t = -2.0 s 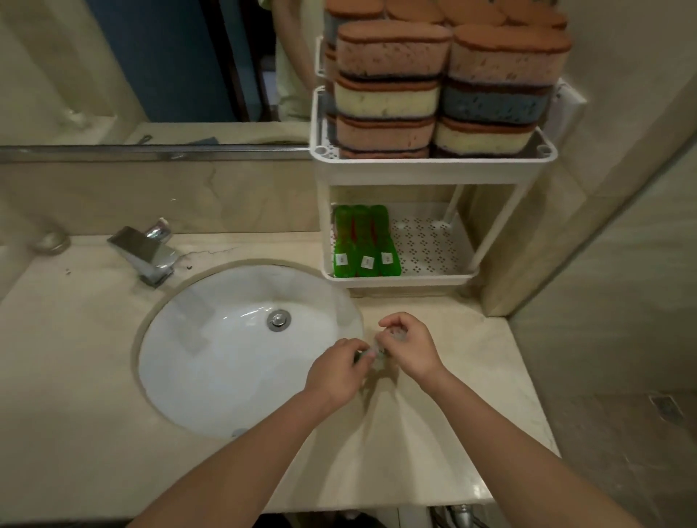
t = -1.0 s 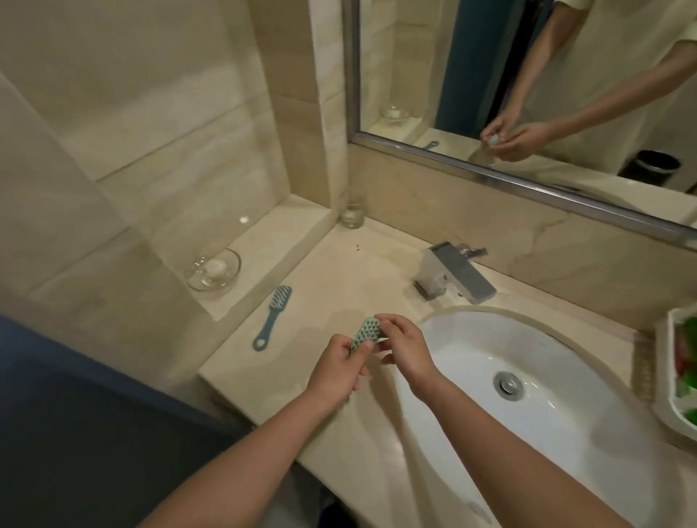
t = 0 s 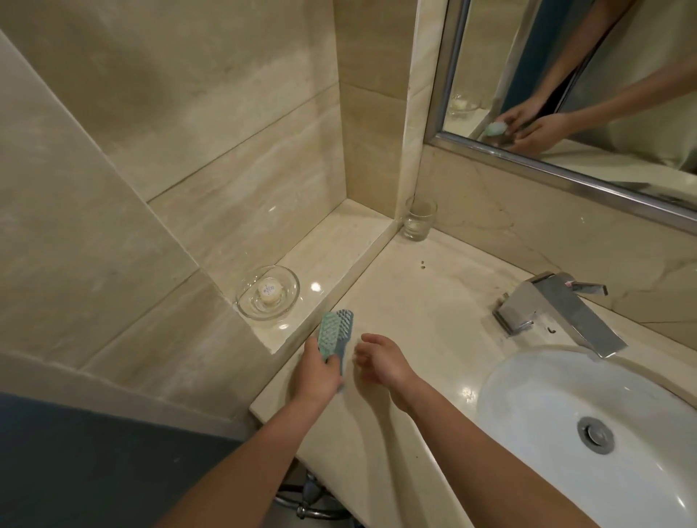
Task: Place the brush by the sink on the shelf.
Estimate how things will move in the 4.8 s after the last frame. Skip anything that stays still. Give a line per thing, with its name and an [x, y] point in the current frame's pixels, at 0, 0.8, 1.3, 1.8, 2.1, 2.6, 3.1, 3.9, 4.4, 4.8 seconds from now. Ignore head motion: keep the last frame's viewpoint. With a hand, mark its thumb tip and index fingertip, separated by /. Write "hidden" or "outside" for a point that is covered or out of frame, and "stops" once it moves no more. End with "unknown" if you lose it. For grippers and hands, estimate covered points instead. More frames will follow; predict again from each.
mint green scrub brush: [326, 352] [351, 380] [427, 387] [622, 473] outside outside outside outside outside outside
blue scrub brush: [342, 342] [380, 378] [467, 395] outside outside outside outside outside outside outside
left hand: [334, 354]/[329, 344] [364, 377]/[370, 371] [434, 382]/[446, 378] [641, 473]/[651, 480] outside outside outside outside outside outside
right hand: [363, 354]/[365, 350] [379, 381]/[376, 384] [471, 404]/[467, 405] outside outside outside outside outside outside outside

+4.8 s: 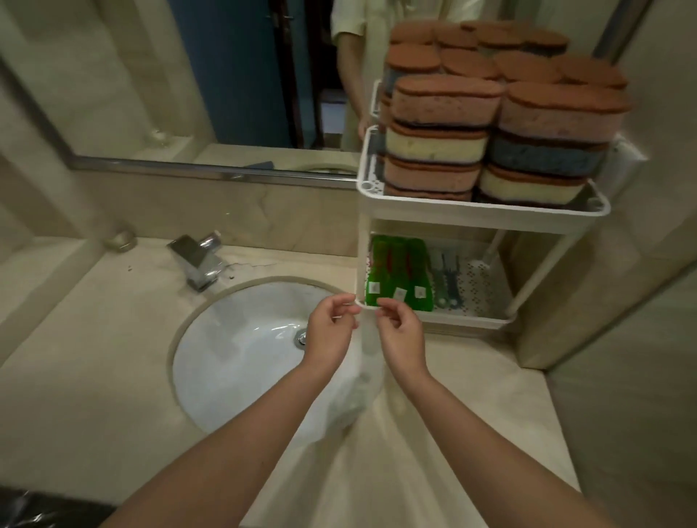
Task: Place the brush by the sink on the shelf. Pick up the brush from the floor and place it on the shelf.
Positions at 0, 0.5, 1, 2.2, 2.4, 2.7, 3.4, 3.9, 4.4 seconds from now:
left hand: [347, 316]/[354, 298] [128, 455]/[135, 429] outside outside outside outside outside outside outside
right hand: [379, 315]/[376, 300] [178, 441]/[167, 419] outside outside outside outside outside outside outside

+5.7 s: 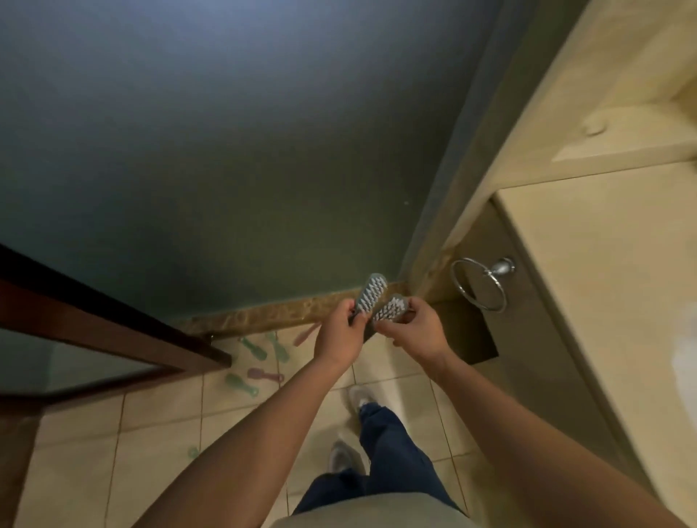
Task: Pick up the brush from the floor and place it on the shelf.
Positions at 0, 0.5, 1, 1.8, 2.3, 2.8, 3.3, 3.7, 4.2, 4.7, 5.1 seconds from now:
blue scrub brush: [363, 308] [497, 324] outside outside outside outside outside outside outside outside outside
blue scrub brush: [380, 320] [528, 342] outside outside outside outside outside outside outside outside outside
left hand: [363, 310]/[366, 309] [508, 331]/[517, 325] outside outside outside outside outside outside outside outside outside
right hand: [375, 326]/[388, 310] [536, 321]/[537, 309] outside outside outside outside outside outside outside outside outside

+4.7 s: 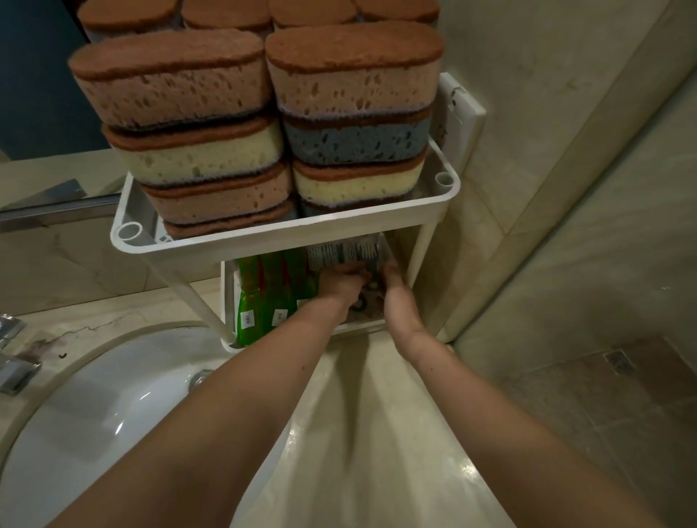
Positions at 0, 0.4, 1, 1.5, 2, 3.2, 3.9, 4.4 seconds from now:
left hand: [369, 273]/[370, 264] [373, 276]/[374, 273] [329, 314]/[332, 293] [104, 503]/[107, 470] outside unknown
right hand: [389, 260]/[376, 260] [395, 269]/[381, 267] [351, 309]/[346, 295] [153, 461]/[141, 441] outside unknown

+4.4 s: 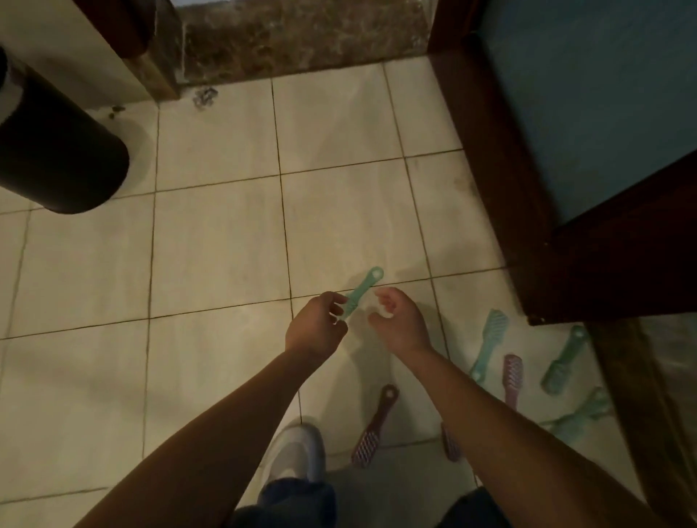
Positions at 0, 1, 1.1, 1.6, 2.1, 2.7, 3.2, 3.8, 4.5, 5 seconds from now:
mint green scrub brush: [359, 293] [360, 311] [362, 300] [421, 319] [440, 345] [436, 343] [445, 351] hidden hidden hidden
left hand: [342, 322]/[347, 301] [345, 311]/[333, 297] [347, 300]/[340, 295] [416, 291]/[420, 301] [454, 313]/[453, 331] [445, 308]/[452, 330] [457, 329]/[458, 337] unknown
right hand: [369, 315]/[372, 292] [356, 312]/[350, 302] [354, 310]/[359, 297] [440, 296]/[442, 292] [479, 331]/[510, 325] [470, 321]/[475, 319] [479, 346]/[485, 350] unknown

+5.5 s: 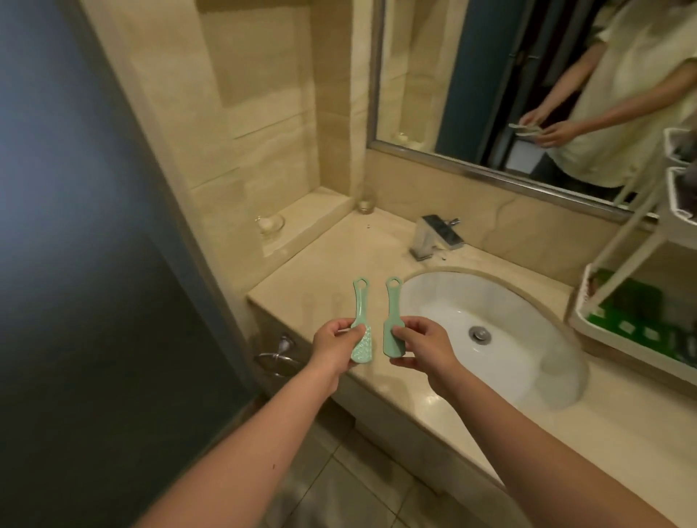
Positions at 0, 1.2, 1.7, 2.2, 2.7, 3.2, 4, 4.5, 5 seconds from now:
mint green scrub brush: [362, 320] [606, 327] outside [693, 336] [688, 335] [695, 335] [695, 335] hidden hidden
mint green scrub brush: [393, 318] [650, 339] outside outside outside outside outside hidden hidden
left hand: [362, 325]/[357, 321] [605, 329]/[600, 334] outside/[696, 327] [683, 326]/[684, 334] [676, 324]/[677, 333] [683, 325]/[676, 330] [541, 317]/[550, 311] [339, 366]/[341, 354] [167, 498]/[167, 489]
right hand: [395, 327]/[392, 325] [646, 349]/[644, 348] outside outside outside/[696, 350] outside [575, 329]/[578, 319] [372, 359]/[369, 347] [200, 476]/[199, 464]

